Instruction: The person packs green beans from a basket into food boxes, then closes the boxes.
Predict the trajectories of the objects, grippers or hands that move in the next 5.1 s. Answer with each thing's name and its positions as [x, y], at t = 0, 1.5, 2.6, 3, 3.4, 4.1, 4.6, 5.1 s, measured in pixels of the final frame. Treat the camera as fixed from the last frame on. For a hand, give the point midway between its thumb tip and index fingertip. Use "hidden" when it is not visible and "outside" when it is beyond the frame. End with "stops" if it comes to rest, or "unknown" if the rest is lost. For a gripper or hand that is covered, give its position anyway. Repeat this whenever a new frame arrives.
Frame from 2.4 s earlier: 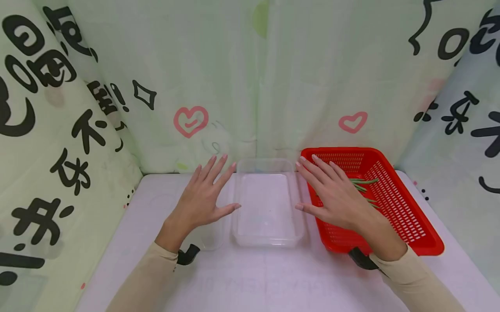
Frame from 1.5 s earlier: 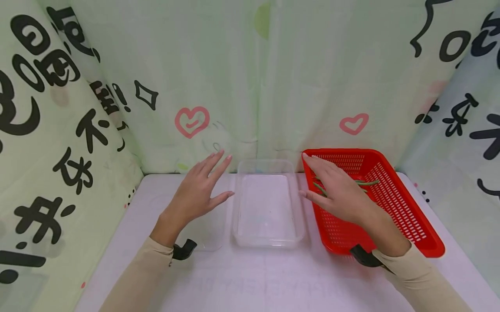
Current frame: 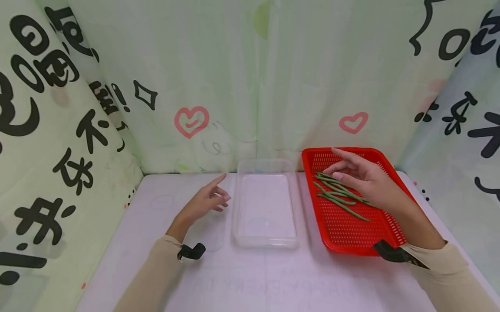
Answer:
short green bean: [334, 197] [334, 197] [334, 197] [334, 197] [333, 196] [336, 184] [338, 170] [324, 166]
right hand: [338, 164] [348, 170] [341, 190] [341, 195] [340, 199] [349, 189] [355, 177] [342, 171]

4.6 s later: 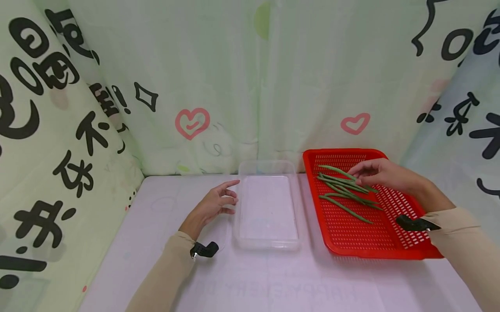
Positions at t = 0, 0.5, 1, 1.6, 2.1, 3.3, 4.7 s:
short green bean: [340, 172] [326, 167] [305, 165] [287, 166] [274, 164] [268, 185] [268, 185]
right hand: [357, 178] [344, 172] [325, 170] [306, 170] [293, 166] [284, 161] [328, 177]

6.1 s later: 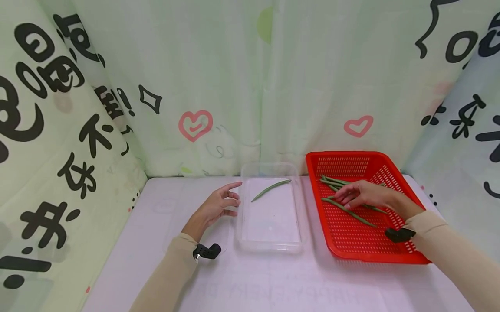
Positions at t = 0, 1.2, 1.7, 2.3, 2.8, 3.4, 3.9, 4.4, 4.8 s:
long wavy green bean: [348, 211] [349, 215] [349, 218] [349, 214] [350, 203] [349, 195] [346, 189] [337, 184] [331, 184]
right hand: [344, 202] [344, 210] [346, 215] [350, 212] [354, 203] [353, 195] [350, 187] [343, 183] [334, 183]

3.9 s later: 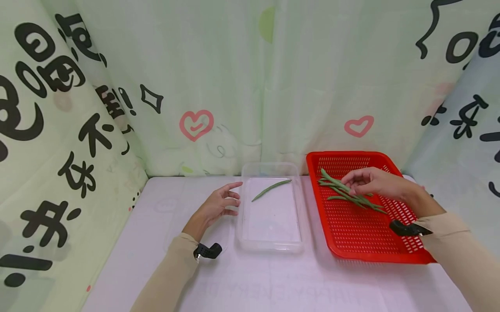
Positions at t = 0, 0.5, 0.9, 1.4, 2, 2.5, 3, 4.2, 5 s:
long wavy green bean: [346, 189] [338, 184] [331, 184] [320, 183] [307, 180] [293, 178] [280, 180] [271, 207] [271, 207]
right hand: [351, 187] [343, 183] [335, 183] [325, 181] [312, 180] [299, 179] [288, 180] [316, 181] [330, 183]

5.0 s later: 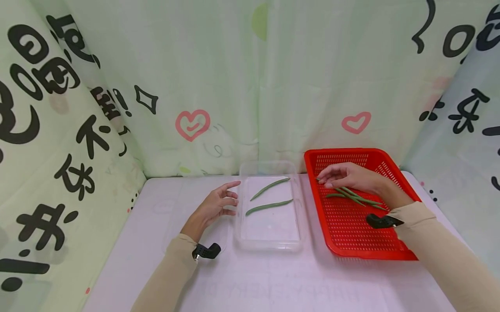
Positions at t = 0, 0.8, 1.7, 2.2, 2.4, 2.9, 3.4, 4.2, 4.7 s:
long curved green bean: [346, 193] [346, 193] [345, 194] [340, 196] [341, 197] [345, 193] [348, 188] [349, 188] [346, 181]
right hand: [329, 181] [335, 182] [342, 189] [340, 192] [340, 193] [345, 194] [350, 189] [351, 187] [349, 182]

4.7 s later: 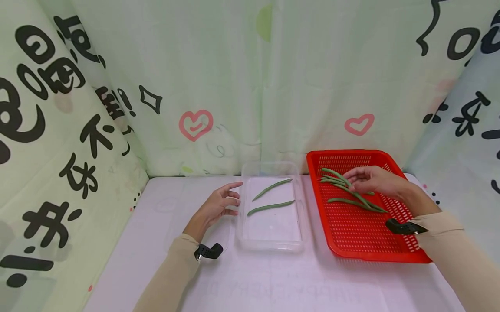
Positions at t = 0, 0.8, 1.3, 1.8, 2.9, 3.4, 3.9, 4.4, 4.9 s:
long curved green bean: [348, 183] [343, 179] [333, 178] [314, 177] [282, 190] [270, 229] stops
right hand: [351, 183] [346, 179] [335, 177] [317, 178] [289, 190] [285, 191] [296, 188] [310, 185] [326, 185]

